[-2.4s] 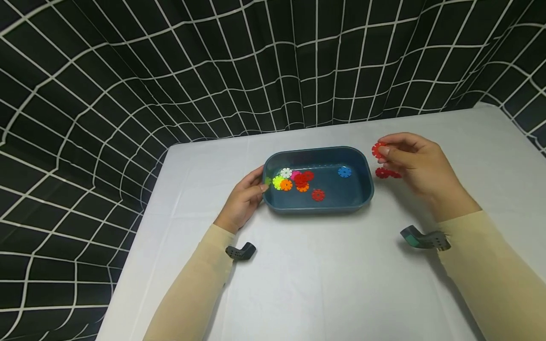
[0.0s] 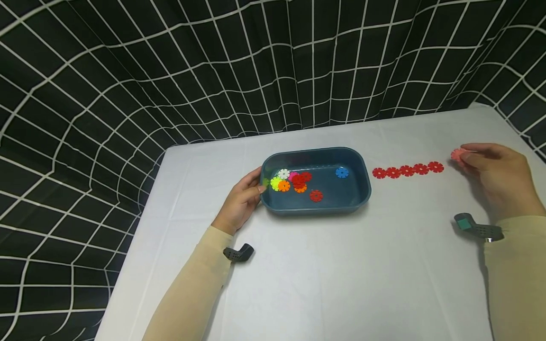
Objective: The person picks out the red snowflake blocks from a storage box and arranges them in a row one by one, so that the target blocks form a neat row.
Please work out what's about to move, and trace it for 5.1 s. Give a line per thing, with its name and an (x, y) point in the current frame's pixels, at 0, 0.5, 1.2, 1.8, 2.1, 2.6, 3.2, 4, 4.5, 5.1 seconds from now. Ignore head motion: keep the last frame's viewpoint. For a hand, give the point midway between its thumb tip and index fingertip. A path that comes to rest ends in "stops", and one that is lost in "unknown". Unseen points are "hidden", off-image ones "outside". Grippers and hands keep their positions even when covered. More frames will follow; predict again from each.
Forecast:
red snowflake block: (458, 155) (452, 162) stops
right hand: (467, 148) (467, 155) (467, 158) (466, 159) (471, 151) (476, 137) (462, 124) (396, 136) (347, 157) (311, 174)

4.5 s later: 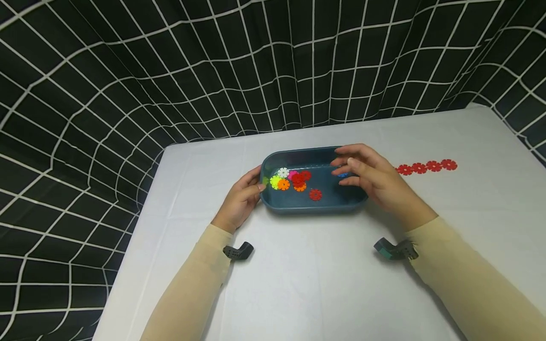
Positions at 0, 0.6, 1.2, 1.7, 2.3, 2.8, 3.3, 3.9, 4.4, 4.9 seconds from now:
red snowflake block: (316, 194) (316, 194) (315, 191) (315, 185) (313, 178) (311, 173) (312, 169) (320, 162) (349, 155) (382, 154)
right hand: (347, 155) (311, 173) (315, 187) (317, 185) (317, 176) (317, 172) (318, 167) (327, 158) (356, 150) (391, 149)

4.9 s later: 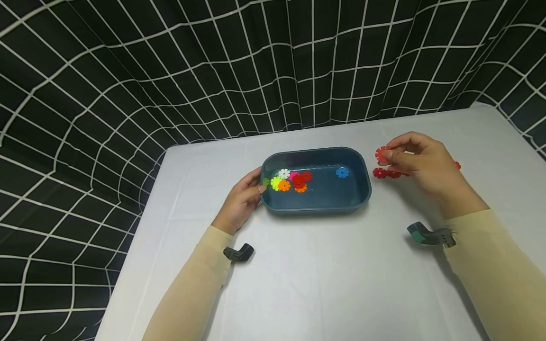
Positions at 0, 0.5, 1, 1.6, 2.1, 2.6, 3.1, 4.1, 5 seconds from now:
red snowflake block: (383, 155) (419, 148) (447, 147) (467, 157) (468, 162) (467, 164) stops
right hand: (392, 150) (426, 144) (456, 142) (480, 148) (487, 154) (485, 155) (493, 143) (504, 127) (457, 117)

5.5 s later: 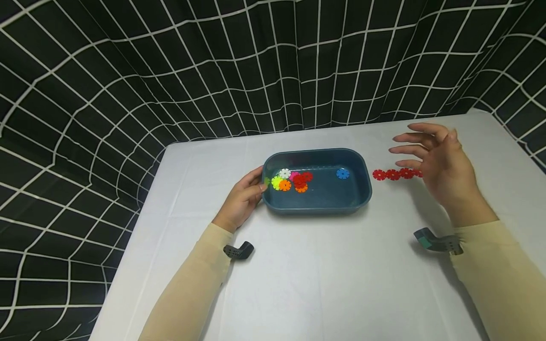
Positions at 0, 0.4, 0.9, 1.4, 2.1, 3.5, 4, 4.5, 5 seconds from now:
red snowflake block: (300, 181) (300, 181) (300, 181) (300, 181) (300, 181) (300, 178) (298, 178) (299, 173) (298, 166)
right hand: (430, 126) (405, 131) (375, 142) (336, 148) (315, 135) (303, 177) (304, 177) (305, 170) (304, 164)

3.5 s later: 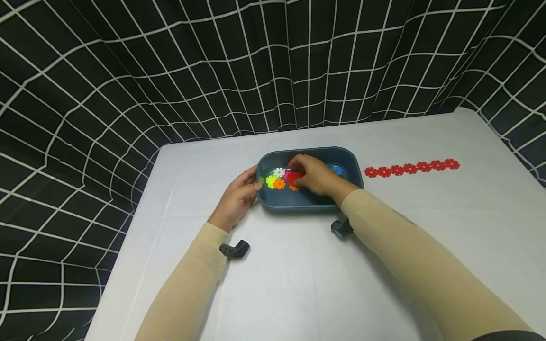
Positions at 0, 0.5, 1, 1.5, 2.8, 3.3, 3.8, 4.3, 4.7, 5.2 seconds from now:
red snowflake block: (293, 177) (292, 177) (293, 171) (292, 165) (307, 158) (330, 156) (365, 151) (388, 145) (403, 142) (426, 142)
right hand: (297, 175) (298, 175) (298, 168) (298, 163) (313, 153) (336, 151) (371, 145) (395, 139) (410, 136) (434, 133)

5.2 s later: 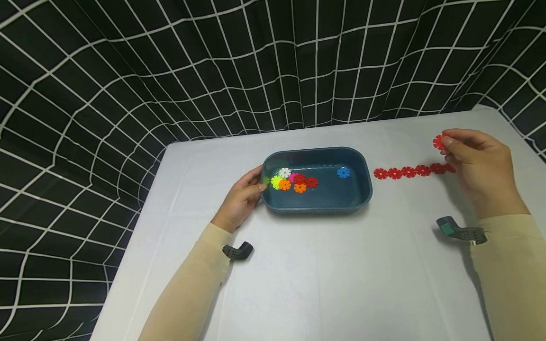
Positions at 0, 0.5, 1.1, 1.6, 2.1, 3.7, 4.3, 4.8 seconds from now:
red snowflake block: (441, 143) (463, 146) (488, 156) (485, 163) (484, 163) hidden hidden (483, 165)
right hand: (450, 134) (473, 137) (501, 147) (506, 156) (503, 158) (519, 132) (456, 125) (419, 128)

